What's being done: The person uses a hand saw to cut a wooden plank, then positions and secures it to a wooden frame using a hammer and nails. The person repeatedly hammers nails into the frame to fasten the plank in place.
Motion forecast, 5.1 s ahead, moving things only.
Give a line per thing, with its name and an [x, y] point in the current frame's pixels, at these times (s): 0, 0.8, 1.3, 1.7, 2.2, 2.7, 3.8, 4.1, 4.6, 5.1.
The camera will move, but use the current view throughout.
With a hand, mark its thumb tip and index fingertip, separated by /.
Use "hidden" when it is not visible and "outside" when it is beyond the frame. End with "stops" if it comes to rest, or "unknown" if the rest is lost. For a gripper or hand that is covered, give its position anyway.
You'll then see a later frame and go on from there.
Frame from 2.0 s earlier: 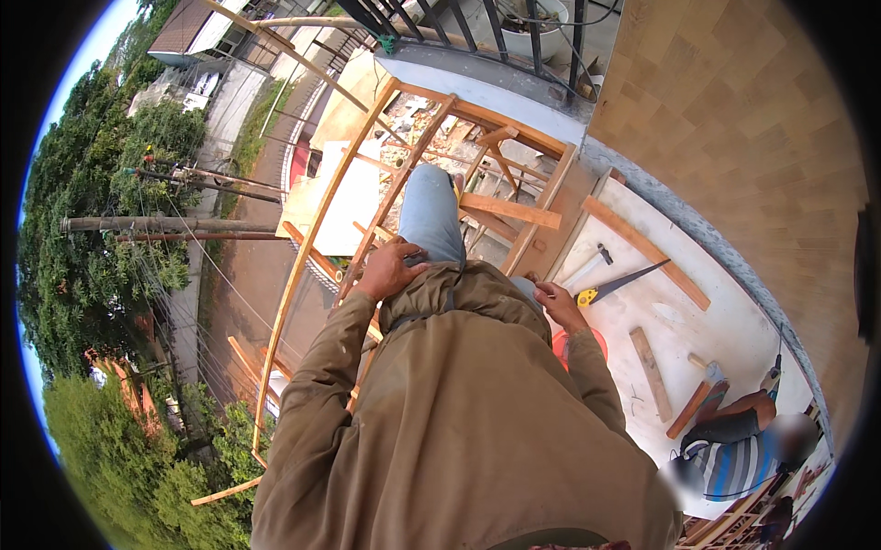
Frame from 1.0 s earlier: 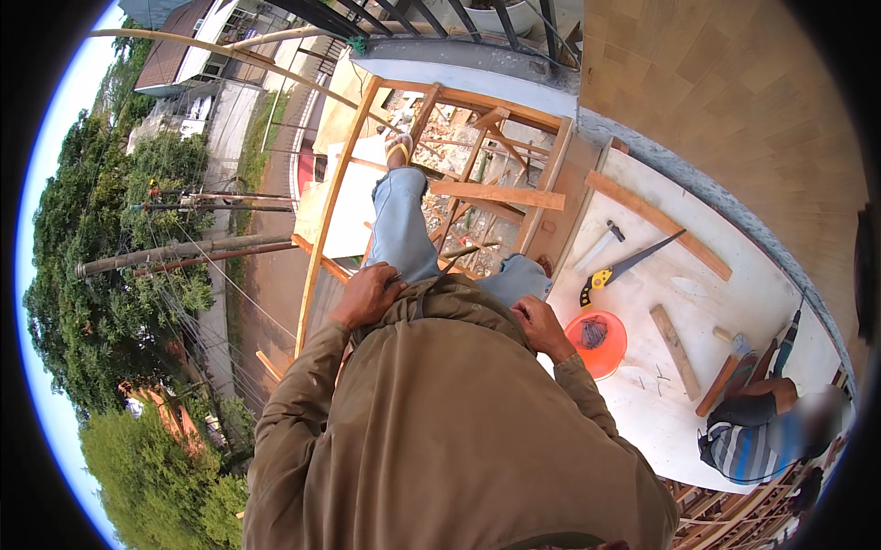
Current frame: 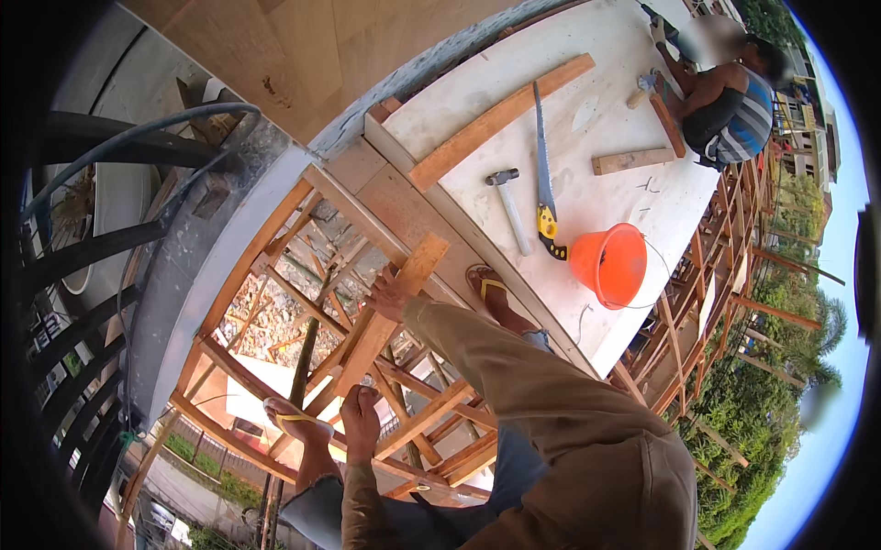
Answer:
wooden plank: [387, 313] [453, 326] [387, 313] [306, 276] [266, 262] [255, 255] [256, 251] [256, 245] [254, 253] [256, 255]
white-handled hammer: [511, 208] [511, 208] [511, 208] [511, 208] [511, 208] [511, 208] [511, 208] [511, 208] [511, 208] [389, 210]
left hand: [363, 387]/[373, 394] [399, 348]/[421, 353] [352, 315]/[366, 312] [278, 279]/[293, 275] [242, 268]/[261, 259] [234, 261]/[251, 255] [228, 269]/[241, 262] [223, 270]/[239, 260] [227, 268]/[242, 262] [232, 265]/[250, 262]
right hand: [380, 305]/[369, 296] [452, 320]/[445, 312] [448, 319]/[452, 285] [429, 295]/[443, 262] [424, 279]/[445, 256] [425, 276]/[448, 256] [420, 281]/[441, 260] [452, 260]/[475, 243] [531, 207]/[545, 209] [395, 232]/[394, 233]

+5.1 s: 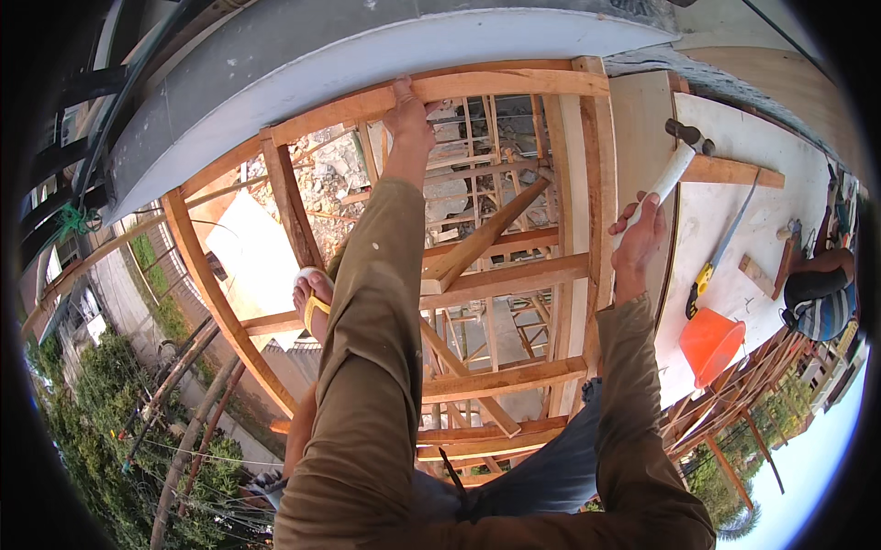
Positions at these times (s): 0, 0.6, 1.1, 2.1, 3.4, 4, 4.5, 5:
wooden plank: [440, 87] [438, 82] [440, 109] [438, 109] [434, 86] [436, 82] [429, 82] [430, 80]
white-handled hammer: [670, 173] [620, 128] [592, 199] [550, 182] [552, 134] [561, 132] [563, 136] [557, 125]
left hand: [401, 73]/[416, 90] [394, 74]/[403, 83] [401, 90]/[410, 106] [395, 94]/[404, 106] [393, 79]/[400, 92] [392, 79]/[397, 96] [388, 79]/[399, 90] [385, 81]/[397, 86]
right hand: [656, 196]/[637, 193] [601, 152]/[583, 161] [570, 222]/[549, 225] [547, 185]/[525, 180] [552, 140]/[530, 141] [552, 133]/[530, 136] [548, 132]/[527, 134] [548, 123]/[529, 126]

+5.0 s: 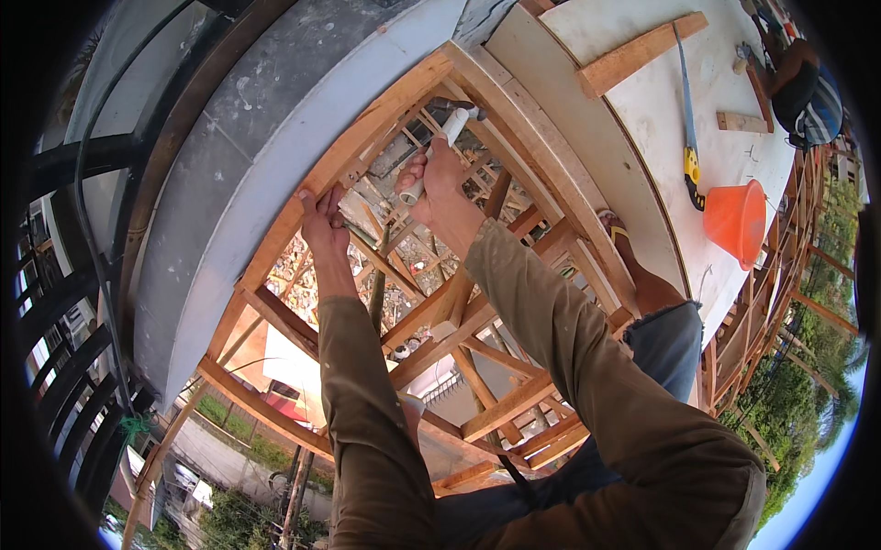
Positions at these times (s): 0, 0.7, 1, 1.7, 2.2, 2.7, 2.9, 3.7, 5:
white-handled hammer: [446, 135] [461, 97] [458, 91] [486, 92] [494, 75] [473, 87] [446, 115] [328, 204] [376, 158]
left hand: [298, 190]/[313, 184] [302, 188]/[317, 184] [306, 187]/[320, 184] [307, 184]/[323, 184] [307, 185]/[320, 184] [308, 182]/[322, 182] [304, 185]/[322, 187] [257, 264]/[277, 246] [260, 259]/[276, 246]
right hand: [442, 135]/[426, 151] [452, 127]/[460, 143] [452, 121]/[463, 136] [468, 116]/[473, 130] [469, 106]/[478, 119] [461, 116]/[475, 131] [441, 149]/[457, 159] [351, 234]/[370, 224] [389, 190]/[410, 184]

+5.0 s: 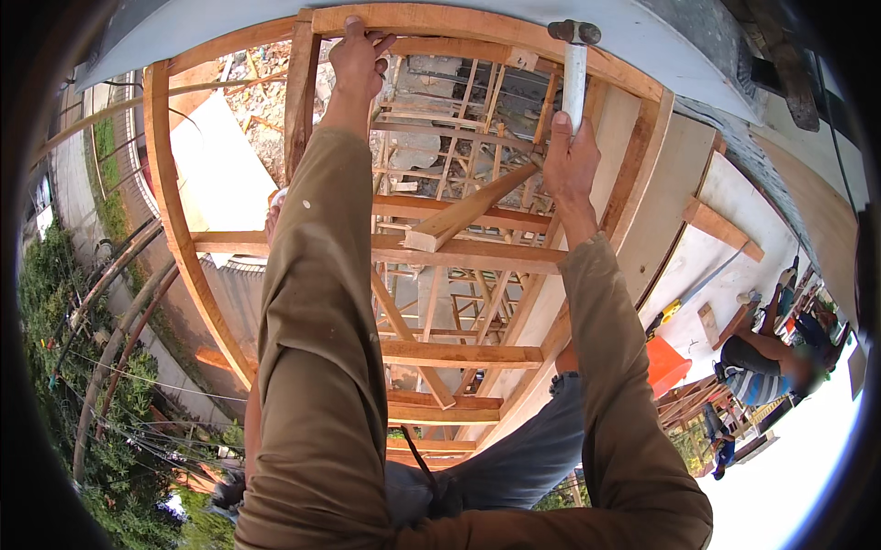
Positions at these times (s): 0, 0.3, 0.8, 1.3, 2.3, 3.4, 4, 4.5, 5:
wooden plank: [496, 27] [497, 29] [496, 28] [493, 28] [514, 33] [496, 28] [489, 26] [507, 30] [511, 31]
white-handled hammer: [574, 82] [567, 80] [597, 110] [562, 83] [618, 122] [535, 79] [524, 80] [560, 102] [669, 138]
right hand: [558, 111]/[558, 123] [551, 118]/[557, 130] [573, 122]/[571, 124] [545, 120]/[549, 125] [605, 135]/[596, 146] [523, 121]/[531, 131] [511, 110]/[522, 114] [548, 133]/[545, 146] [642, 139]/[627, 151]

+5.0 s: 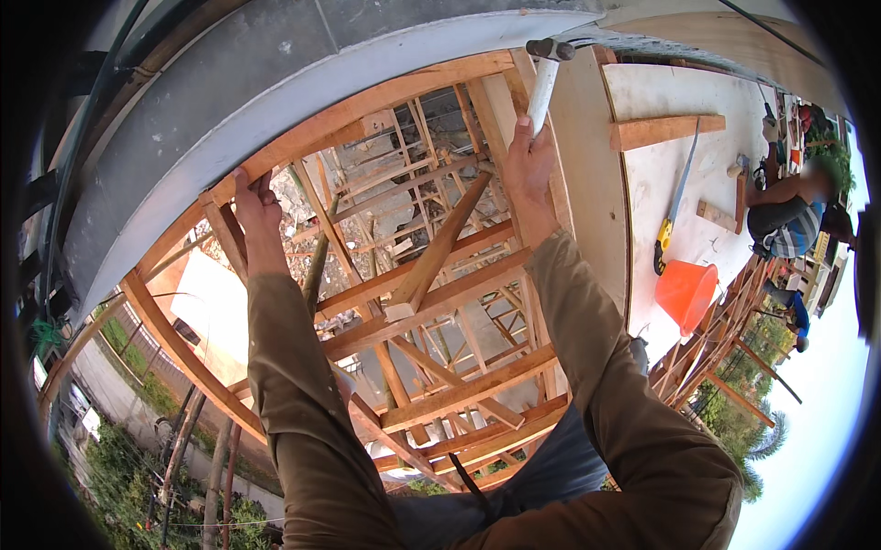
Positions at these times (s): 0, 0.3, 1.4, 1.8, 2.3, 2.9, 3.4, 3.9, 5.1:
wooden plank: [351, 107] [351, 107] [321, 104] stops
white-handled hammer: [541, 94] [516, 95] [602, 348] [725, 366] [794, 380] [751, 342] [750, 352] [801, 399] [756, 300]
metal nail: hidden hidden hidden hidden [763, 420] [734, 363] [730, 384] [777, 438] hidden
left hand: [234, 168]/[248, 164] [236, 167]/[247, 164] [504, 343]/[507, 339] [663, 411]/[664, 402] [777, 402]/[774, 393] [550, 530]/[546, 516] outside [766, 463]/[768, 453] [612, 533]/[598, 525]
right hand: [516, 115]/[515, 132] [504, 114]/[505, 131] [600, 382]/[602, 381] [716, 413]/[709, 398] [771, 421]/[766, 409] [736, 372]/[737, 366] [735, 387]/[737, 382] [783, 431]/[778, 421] [750, 324]/[745, 321]

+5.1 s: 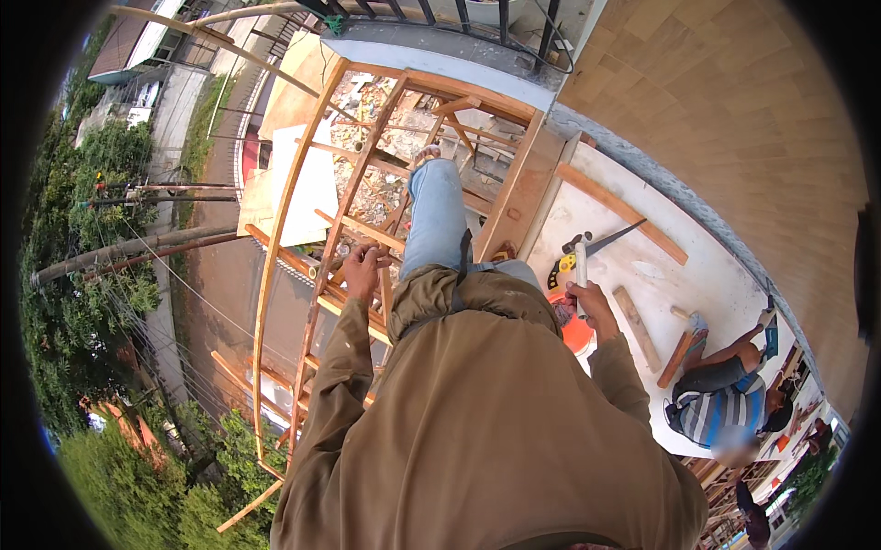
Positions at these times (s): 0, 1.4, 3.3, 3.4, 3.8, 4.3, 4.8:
white-handled hammer: [581, 268] [528, 273] [562, 151] [563, 152] [566, 149] [563, 143] [571, 152]
metal nail: hidden [518, 157] hidden hidden [558, 125] stops
left hand: [380, 251]/[380, 247] [501, 160]/[497, 158] [548, 116]/[547, 116] [548, 116]/[547, 116] [548, 117]/[548, 117] [548, 117]/[548, 118] [514, 139]/[505, 142]
right hand: [569, 284]/[569, 289] [507, 288]/[509, 291] [554, 152]/[564, 155] [555, 151]/[566, 155] [557, 147]/[569, 151] [553, 146]/[569, 149] [556, 154]/[572, 158]

